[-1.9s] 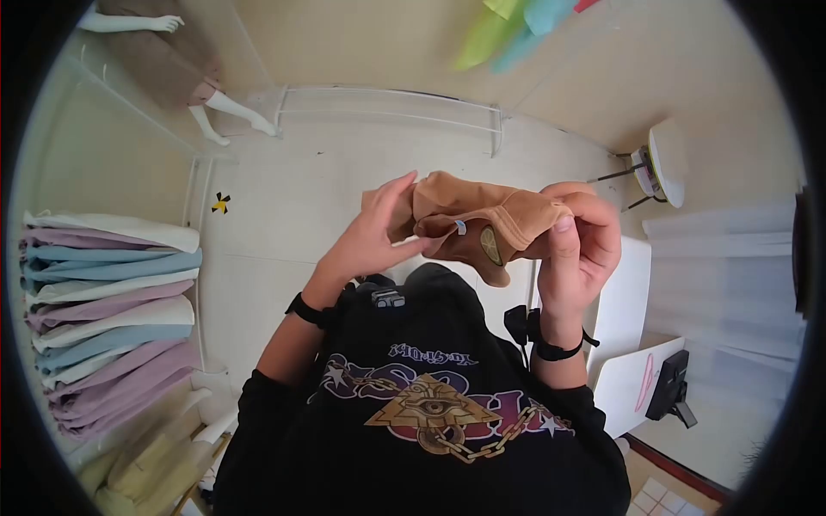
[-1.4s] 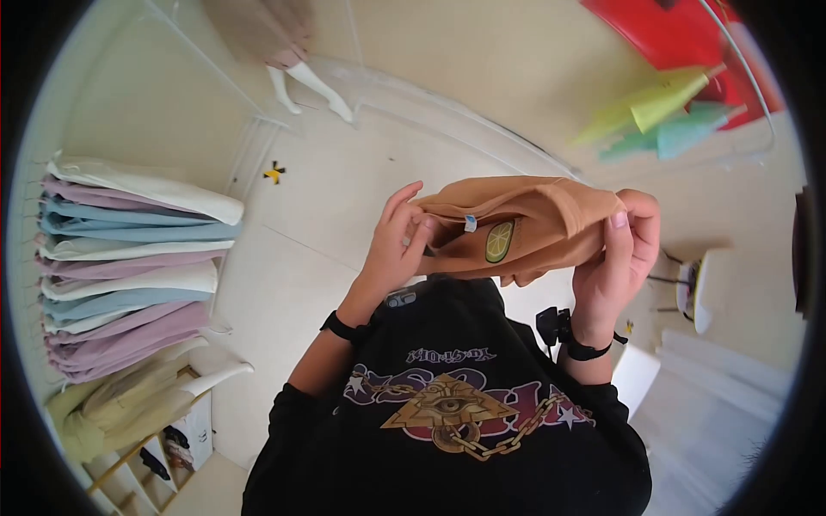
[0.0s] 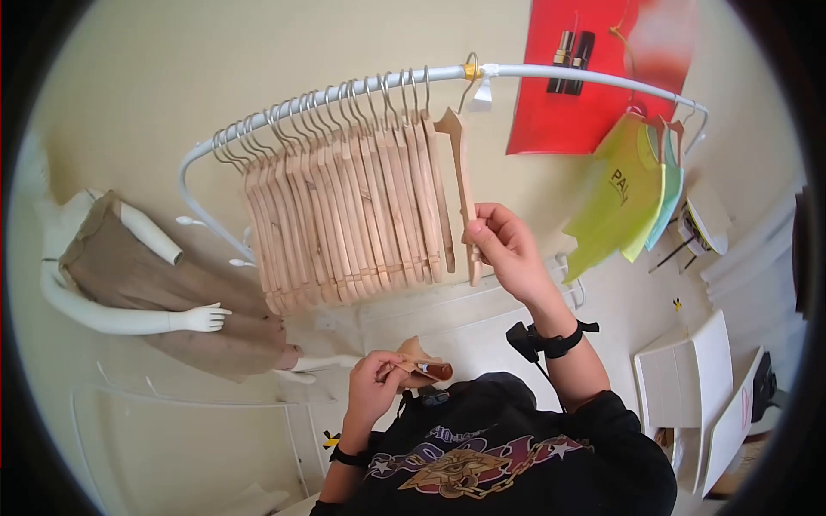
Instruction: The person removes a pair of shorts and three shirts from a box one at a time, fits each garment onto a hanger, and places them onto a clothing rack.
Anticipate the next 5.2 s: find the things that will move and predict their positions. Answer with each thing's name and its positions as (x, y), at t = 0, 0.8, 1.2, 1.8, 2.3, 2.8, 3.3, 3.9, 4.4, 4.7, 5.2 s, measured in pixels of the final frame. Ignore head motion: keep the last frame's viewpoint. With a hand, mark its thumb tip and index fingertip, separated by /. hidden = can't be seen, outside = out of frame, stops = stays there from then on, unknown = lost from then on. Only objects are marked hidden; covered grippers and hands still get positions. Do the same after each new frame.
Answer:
brown shirt: (419, 365) (436, 374) (489, 377) (535, 394) (549, 389) (530, 388) (528, 391) (527, 376) (561, 371) (557, 368) (566, 377)
wooden hanger: (460, 161) (616, 283) (638, 322) (574, 391) (569, 393) (550, 382) (569, 380) (566, 395) (586, 365) (586, 374) (594, 390)
left hand: (402, 368)/(396, 361) (419, 374)/(415, 366) (468, 382)/(462, 372) (542, 390)/(535, 380) (562, 380)/(563, 369) (532, 380)/(528, 370) (489, 361)/(487, 354) (509, 353)/(513, 347) (550, 340)/(536, 321) (555, 356)/(540, 351) (542, 344)/(535, 350)
right hand: (472, 223)/(466, 217) (562, 349)/(566, 335) (581, 346)/(576, 344) (550, 387)/(549, 383) (568, 395)/(569, 389) (552, 398)/(554, 391) (580, 395)/(575, 390) (573, 403)/(572, 396) (592, 381)/(586, 376) (592, 388)/(589, 381) (601, 399)/(601, 390)

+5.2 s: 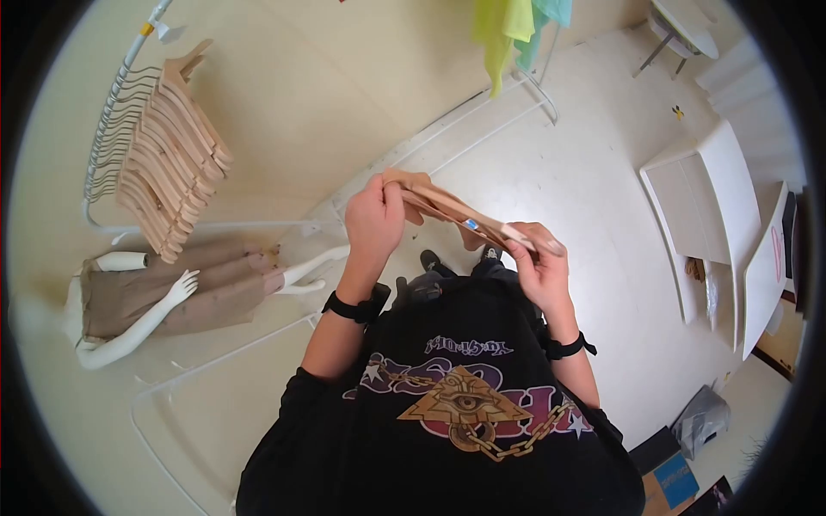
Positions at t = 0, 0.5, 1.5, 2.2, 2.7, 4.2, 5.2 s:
brown shirt: (445, 215) (435, 183) (434, 125) (427, 108) (437, 104) (471, 80) outside
wooden hanger: (497, 227) (504, 190) (508, 81) (471, 70) (447, 55) (472, 33) outside
left hand: (396, 181)/(397, 190) (405, 175)/(404, 179) (334, 91)/(335, 88) (351, 64)/(356, 63) (378, 58)/(377, 59) (428, 8)/outside outside
right hand: (512, 239)/(510, 227) (513, 198)/(507, 188) (497, 65)/(495, 61) (446, 43)/(447, 49) (490, 54)/(494, 34) (566, 41)/(555, 29) outside

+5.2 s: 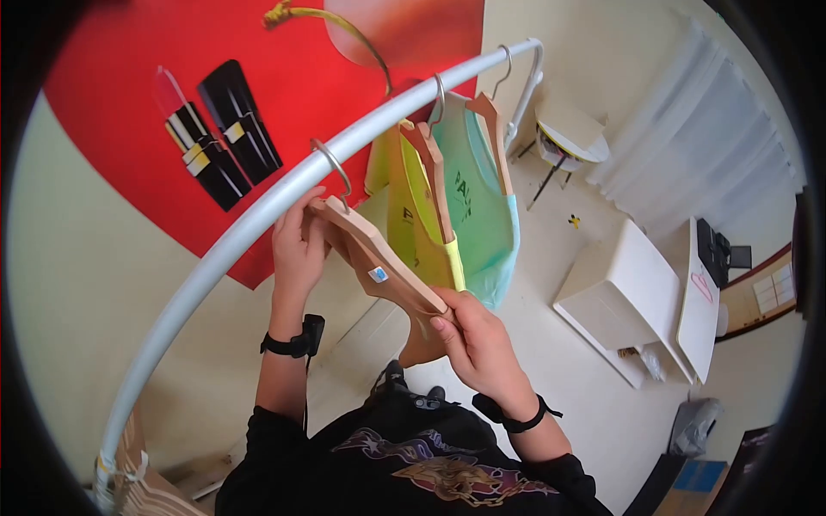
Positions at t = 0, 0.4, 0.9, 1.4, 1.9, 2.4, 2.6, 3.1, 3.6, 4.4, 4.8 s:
brown shirt: (394, 290) (363, 324) stops
wooden hanger: (355, 227) (272, 234) hidden hidden hidden hidden hidden hidden hidden hidden hidden
left hand: (316, 213)/(318, 187) (334, 260)/(322, 247) (553, 413)/(550, 410) (625, 457)/(623, 454) (680, 481)/(679, 479) (696, 488)/(694, 486) (699, 484)/(698, 482) (715, 486)/(714, 486) (724, 462)/(722, 461) stops
right hand: (440, 319)/(437, 288) (523, 390)/(546, 350) (630, 461)/(639, 452) (634, 512)/(635, 509) outside outside outside unknown

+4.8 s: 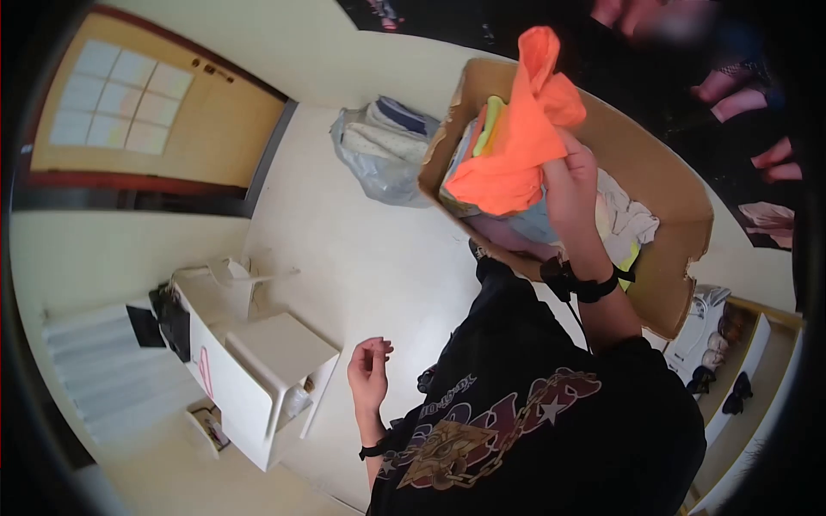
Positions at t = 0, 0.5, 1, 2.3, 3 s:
orange shirt: (523, 135) (339, 485) outside outside outside
left hand: (379, 346)/(381, 340) (344, 505)/(320, 478) outside outside outside
right hand: (535, 151)/(522, 136) (378, 482)/(367, 487) (359, 515)/(357, 512) outside outside

